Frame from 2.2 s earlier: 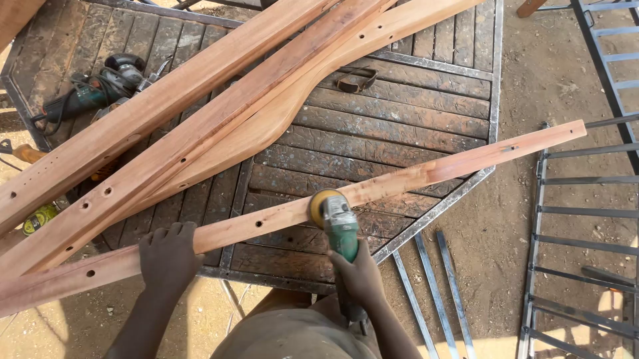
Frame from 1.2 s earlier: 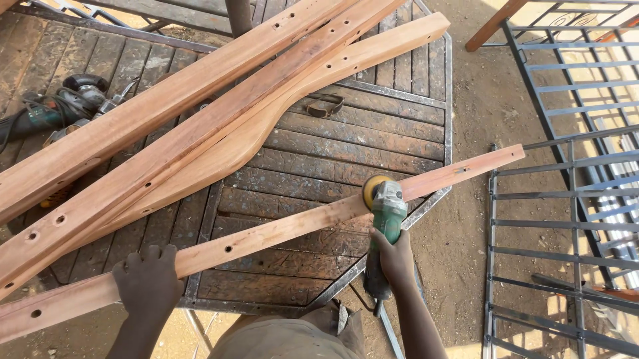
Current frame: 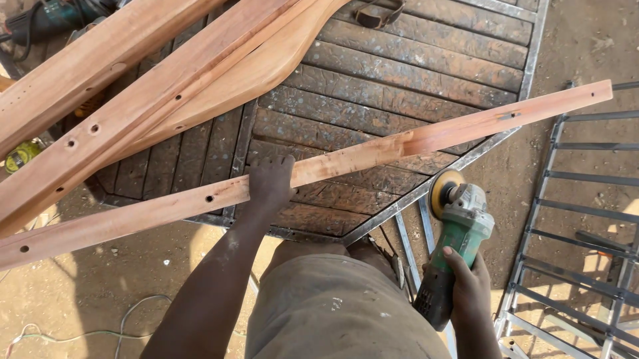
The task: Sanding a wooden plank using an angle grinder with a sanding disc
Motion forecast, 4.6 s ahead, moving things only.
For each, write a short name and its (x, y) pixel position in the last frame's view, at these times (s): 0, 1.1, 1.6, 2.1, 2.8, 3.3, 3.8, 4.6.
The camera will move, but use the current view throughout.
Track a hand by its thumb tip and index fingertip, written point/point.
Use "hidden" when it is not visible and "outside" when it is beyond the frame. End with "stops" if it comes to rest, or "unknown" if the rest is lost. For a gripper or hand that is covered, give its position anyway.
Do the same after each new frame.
green angle grinder with yellow sanding disc: (458, 239) (387, 246) (352, 254) (209, 251) (212, 241) (248, 226) (273, 220) (277, 228)
long narrow wooden plank with drilled holes: (250, 187) (250, 189) (250, 186) (231, 191) (241, 192) (249, 188) (244, 191) (243, 191)
left hand: (294, 192)/(289, 161) (185, 224)/(166, 193) (133, 239)/(115, 210) (114, 245)/(115, 208) (130, 233)/(130, 203) (175, 230)/(173, 195) (182, 227)/(178, 196) (187, 229)/(179, 192)
right hand: (446, 250)/(449, 247) (374, 266)/(385, 254) (339, 276)/(352, 266) (188, 279)/(222, 250) (194, 264)/(228, 241) (225, 239)/(258, 232) (247, 234)/(278, 233) (257, 247)/(285, 240)

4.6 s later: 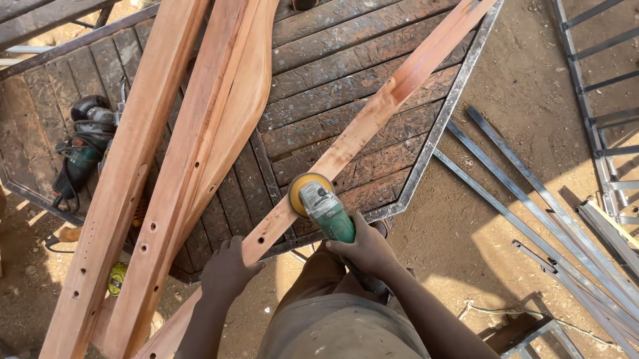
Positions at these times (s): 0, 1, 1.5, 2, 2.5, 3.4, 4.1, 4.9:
green angle grinder with yellow sanding disc: (333, 220) (338, 192) (384, 166) (508, 73) (506, 23) (496, 26) (455, 55) (467, 70)
left hand: (263, 265)/(240, 240) (265, 264)/(242, 241) (279, 246)/(254, 230) (334, 195)/(299, 174) (368, 143)/(342, 130) (372, 135)/(354, 119) (335, 160)/(326, 146) (334, 155)/(330, 151)
right hand: (326, 245)/(347, 227) (328, 214)/(353, 204) (377, 186)/(394, 174) (503, 94)/(515, 91) (490, 43)/(512, 37) (479, 52)/(507, 33) (449, 83)/(471, 46) (463, 96)/(478, 60)

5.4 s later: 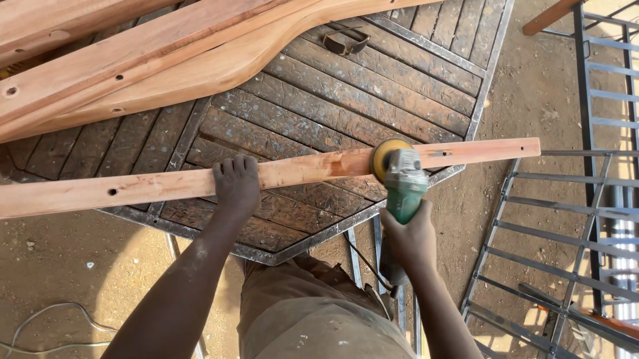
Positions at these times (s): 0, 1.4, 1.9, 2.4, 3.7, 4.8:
green angle grinder with yellow sanding disc: (403, 199) (429, 204) (387, 198) (378, 185) (417, 190) (445, 173)
right hand: (378, 212)/(409, 205) (404, 215)/(437, 210) (372, 218)/(403, 196) (365, 208)/(395, 179) (398, 208)/(428, 189) (424, 189)/(453, 176)

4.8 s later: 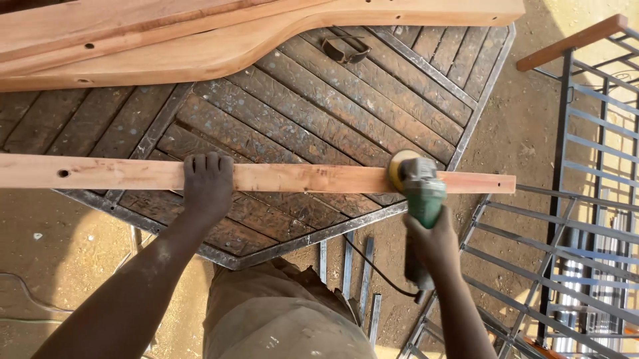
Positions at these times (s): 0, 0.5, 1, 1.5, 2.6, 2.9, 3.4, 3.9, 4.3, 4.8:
green angle grinder with yellow sanding disc: (423, 204) (395, 215) (438, 222) (393, 223) (425, 279) (437, 289) (398, 237) (371, 209) (432, 196) (391, 195)
long narrow wooden plank with drilled holes: (135, 175) (135, 173) (138, 174) (139, 172) (146, 180) (129, 193) (127, 193) (132, 188) stops
left hand: (224, 185)/(225, 168) (223, 183)/(225, 166) (222, 185)/(224, 169) (226, 186)/(224, 164) (297, 187)/(304, 163) (284, 198)/(280, 168) (285, 151)/(270, 164) (254, 132)/(255, 150) stops
right hand: (400, 218)/(430, 208) (376, 235)/(403, 217) (415, 234)/(445, 228) (376, 243)/(402, 229) (414, 278)/(417, 281) (422, 291)/(428, 288) (381, 251)/(393, 246) (358, 230)/(381, 214) (411, 208)/(440, 201) (373, 214)/(400, 199)

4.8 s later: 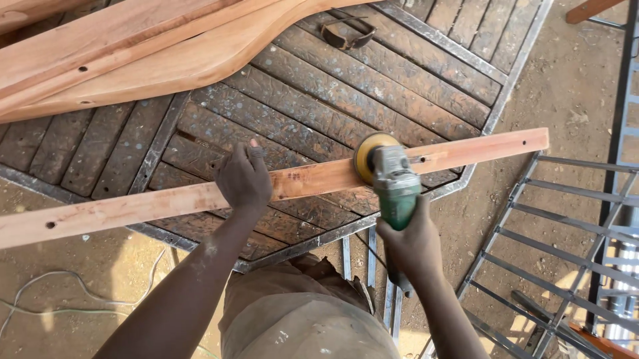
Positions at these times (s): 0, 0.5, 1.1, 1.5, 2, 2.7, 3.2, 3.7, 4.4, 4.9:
green angle grinder with yellow sanding disc: (396, 199) (474, 200) (432, 209) (418, 203) (433, 196) (373, 195) (331, 210) (438, 201) (460, 219) (342, 223)
left hand: (252, 141)/(254, 158) (253, 146)/(256, 157) (252, 144)/(252, 156) (252, 148)/(255, 158) (215, 166)/(212, 180) (213, 170)/(212, 180) (212, 169)/(211, 181) (217, 174)/(211, 179) (216, 173)/(213, 181) (214, 170)/(214, 179)
right hand: (377, 222)/(408, 203) (453, 211)/(478, 211) (411, 229)/(437, 228) (396, 227)/(424, 217) (410, 214)/(445, 202) (352, 213)/(389, 198) (319, 238)/(353, 203) (415, 211)/(444, 214) (436, 222)/(476, 227) (333, 254)/(362, 218)

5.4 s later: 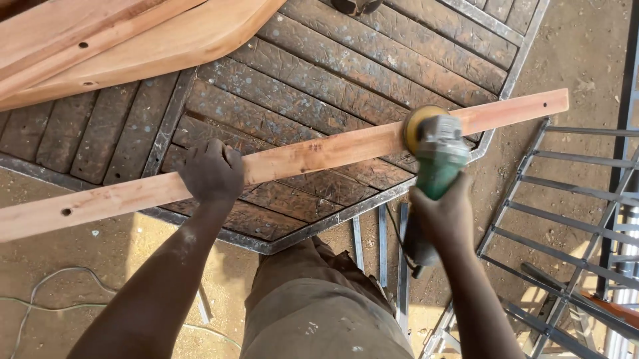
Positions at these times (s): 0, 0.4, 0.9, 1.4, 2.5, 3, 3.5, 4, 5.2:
green angle grinder with yellow sanding disc: (437, 174) (378, 175) (397, 178) (338, 189) (297, 202) (326, 227) (264, 230) (261, 222) (298, 207)
left hand: (224, 145)/(226, 157) (225, 146)/(222, 156) (228, 150)/(222, 154) (244, 178)/(227, 157) (201, 185)/(193, 167) (206, 193)/(197, 163) (156, 208)/(140, 176) (143, 204)/(134, 180) (150, 205)/(140, 175)
right hand: (410, 192)/(450, 177) (361, 209)/(395, 176) (371, 199)/(414, 180) (321, 223)/(362, 187) (291, 242)/(322, 196) (302, 257)/(347, 234) (249, 266)/(277, 251) (237, 255)/(279, 227) (273, 232)/(306, 208)

